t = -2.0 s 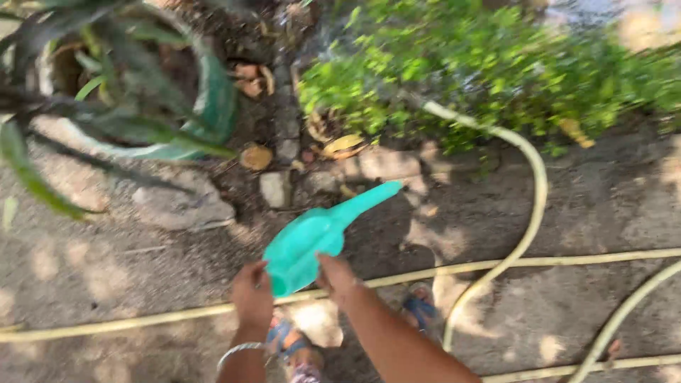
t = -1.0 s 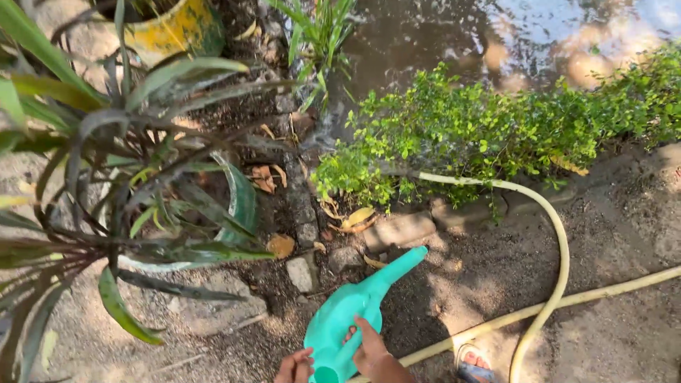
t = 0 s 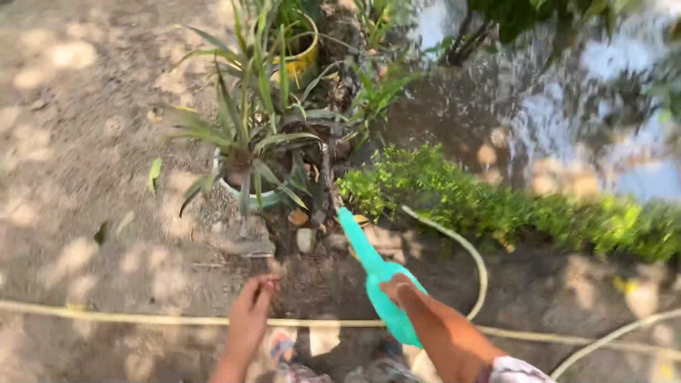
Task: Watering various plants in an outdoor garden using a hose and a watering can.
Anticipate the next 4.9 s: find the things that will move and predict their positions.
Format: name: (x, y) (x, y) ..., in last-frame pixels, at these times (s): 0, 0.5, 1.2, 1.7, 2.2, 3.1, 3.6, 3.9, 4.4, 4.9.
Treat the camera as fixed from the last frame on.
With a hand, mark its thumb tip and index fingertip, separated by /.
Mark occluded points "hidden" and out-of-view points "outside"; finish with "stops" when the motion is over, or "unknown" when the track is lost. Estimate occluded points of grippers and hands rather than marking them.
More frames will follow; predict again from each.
turquoise watering can: (392, 298) (360, 284) (185, 325) (99, 278) (77, 224) outside outside outside outside outside
left hand: (268, 289)/(274, 284) (277, 296)/(285, 288) (168, 280)/(185, 285) (96, 259)/(108, 265) (68, 210)/(78, 215) outside outside outside outside outside
right hand: (379, 289)/(383, 287) (341, 277)/(359, 282) (149, 332)/(159, 290) (77, 288)/(77, 258) (54, 229)/(51, 205) outside outside outside outside outside

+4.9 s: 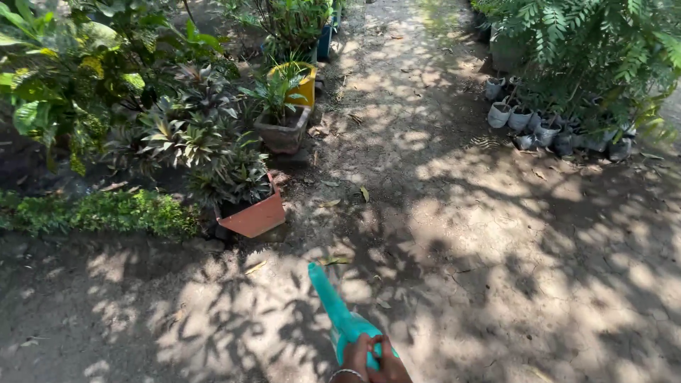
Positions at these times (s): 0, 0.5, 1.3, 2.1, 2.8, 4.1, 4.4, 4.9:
turquoise watering can: (359, 345) (348, 279) (309, 223) (300, 190) (297, 186) (301, 190) (302, 189) (306, 185)
left hand: (366, 327)/(369, 333) (350, 269)/(354, 276) (302, 216)/(312, 227) (289, 192)/(301, 197) (286, 193)/(298, 193) (292, 191)/(301, 189) (293, 191)/(303, 190) (296, 186)/(306, 187)
right hand: (355, 336)/(367, 313) (346, 284)/(354, 264) (300, 205)/(297, 193) (284, 170)/(277, 163) (279, 168)/(271, 162) (283, 171)/(274, 167) (282, 171)/(276, 166) (286, 167)/(281, 162)

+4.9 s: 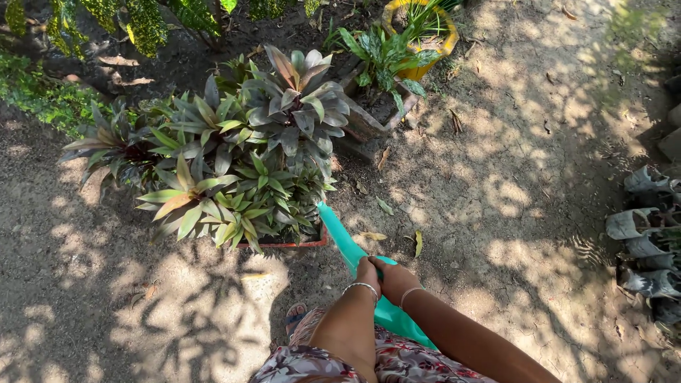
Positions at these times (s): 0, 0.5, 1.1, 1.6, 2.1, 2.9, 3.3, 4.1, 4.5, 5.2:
turquoise watering can: (383, 292) (384, 295) (379, 298) (412, 282) (473, 237) (472, 154) (469, 140) (501, 105) (525, 94) (504, 71)
left hand: (363, 256)/(375, 258) (361, 257)/(374, 258) (357, 264)/(372, 268) (383, 252)/(391, 257) (446, 216)/(449, 222) (448, 145)/(453, 157) (443, 135)/(450, 145) (468, 99)/(472, 111) (492, 90)/(491, 104) (469, 79)/(475, 90)
right hand: (374, 281)/(369, 257) (378, 284)/(367, 259) (377, 290)/(371, 261) (420, 276)/(413, 248) (491, 231)/(486, 207) (478, 130)/(474, 112) (474, 110)/(466, 99) (516, 85)/(507, 69) (541, 72)/(532, 59) (510, 39)/(500, 32)

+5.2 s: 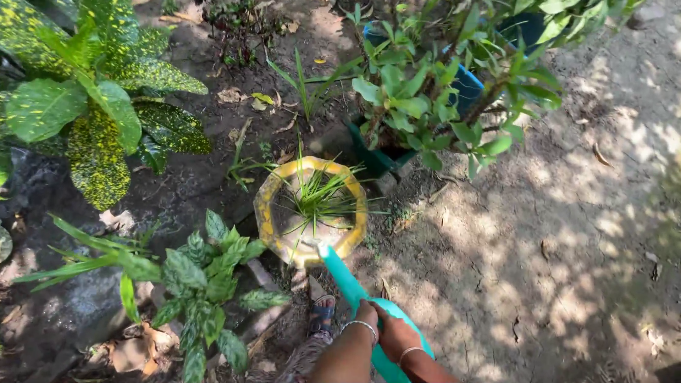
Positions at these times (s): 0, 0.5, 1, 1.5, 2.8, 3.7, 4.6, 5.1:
turquoise watering can: (388, 333) (372, 313) (370, 302) (386, 318) (326, 358) (314, 372) (314, 365) outside
left hand: (362, 298)/(376, 308) (363, 280)/(375, 293) (359, 280)/(372, 295) (374, 285)/(384, 296) (315, 313)/(327, 314) (303, 341)/(318, 340) (294, 321)/(311, 319) (328, 337)/(343, 343)
right hand: (373, 326)/(371, 299) (363, 296)/(365, 277) (361, 293)/(366, 272) (384, 313)/(386, 287) (305, 381)/(305, 352) outside/(284, 358) (294, 381)/(286, 351) outside/(339, 367)

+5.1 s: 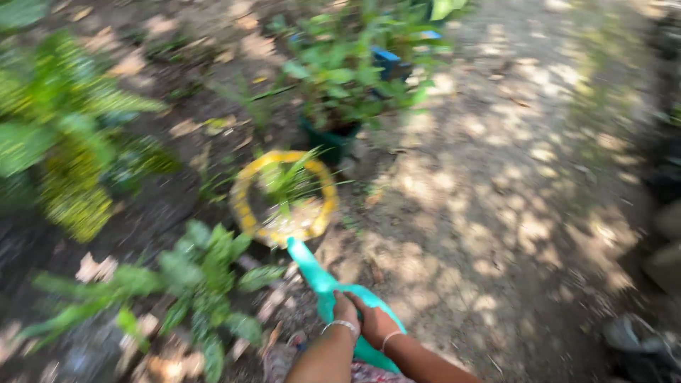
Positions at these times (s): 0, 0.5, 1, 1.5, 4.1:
turquoise watering can: (356, 321) (433, 330) (540, 373) (588, 377) (574, 282)
left hand: (334, 291)/(349, 296) (407, 292)/(412, 305) (521, 335)/(517, 354) outside (575, 273)/(578, 285)
right hand: (353, 319)/(346, 291) (443, 326)/(448, 300) (574, 370)/(588, 354) outside/(629, 382) (579, 290)/(590, 271)

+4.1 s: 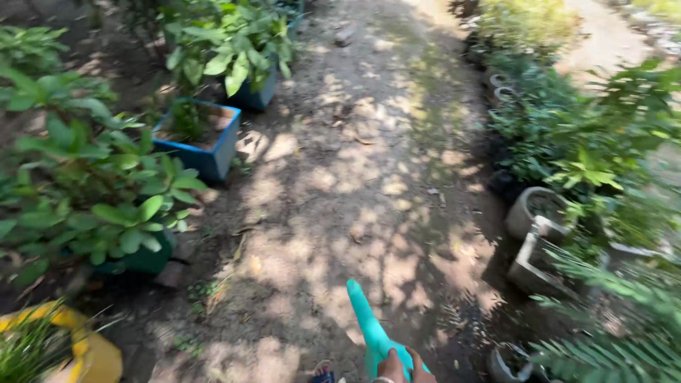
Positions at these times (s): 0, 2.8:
turquoise watering can: (392, 364) (227, 150)
left hand: (397, 348)/(405, 361) (183, 130)/(191, 129)

